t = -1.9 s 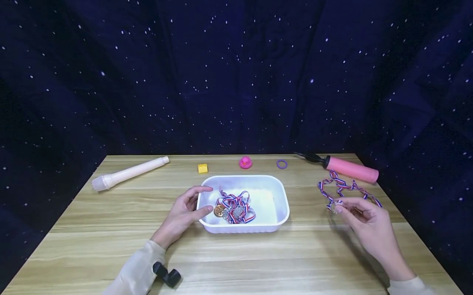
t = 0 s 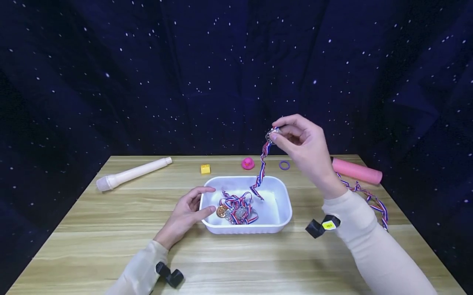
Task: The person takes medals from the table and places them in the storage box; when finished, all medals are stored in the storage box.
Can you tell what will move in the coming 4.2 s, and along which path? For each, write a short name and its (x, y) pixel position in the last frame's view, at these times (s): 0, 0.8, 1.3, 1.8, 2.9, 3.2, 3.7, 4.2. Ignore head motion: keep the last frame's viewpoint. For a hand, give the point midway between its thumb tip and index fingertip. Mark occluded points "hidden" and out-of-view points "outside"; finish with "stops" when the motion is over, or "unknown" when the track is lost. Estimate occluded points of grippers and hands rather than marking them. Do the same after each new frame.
silver medal with striped ribbon: (271, 136) (262, 183) (261, 205) (263, 217) (268, 220) stops
right hand: (267, 132) (258, 178) (257, 199) (259, 209) (284, 167) (316, 158) (353, 180) (364, 213)

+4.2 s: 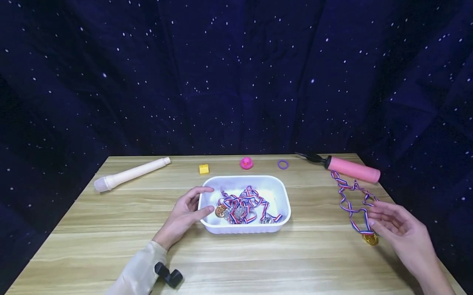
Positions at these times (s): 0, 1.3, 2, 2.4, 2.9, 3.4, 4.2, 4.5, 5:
gold medal with striped ribbon: (370, 238) (368, 240) (358, 232) (355, 213) (345, 166) (314, 142) (276, 165) (270, 179) (267, 200)
right hand: (362, 212) (357, 237) (351, 228) (347, 209) (339, 159) (309, 137) (274, 161) (268, 176) (265, 194)

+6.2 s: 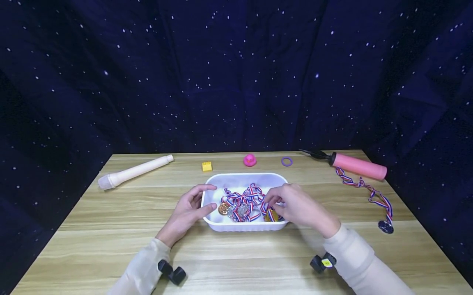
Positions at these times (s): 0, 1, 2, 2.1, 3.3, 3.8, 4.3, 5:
silver medal with twisted striped ribbon: (386, 226) (386, 226) (386, 226) (386, 226) (386, 226) (388, 223) (389, 224) (367, 208)
right hand: (264, 203) (310, 165) (375, 185) (378, 188) (376, 197) (371, 217) (373, 221) (357, 209)

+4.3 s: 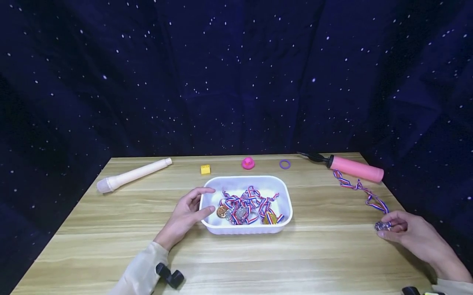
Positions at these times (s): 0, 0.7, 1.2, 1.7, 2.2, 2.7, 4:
silver medal with twisted striped ribbon: (383, 226) (361, 211) (350, 201) (338, 179) (324, 144) (299, 128) (271, 194)
right hand: (370, 223) (354, 211) (344, 198) (330, 176) (318, 141) (295, 125) (265, 188)

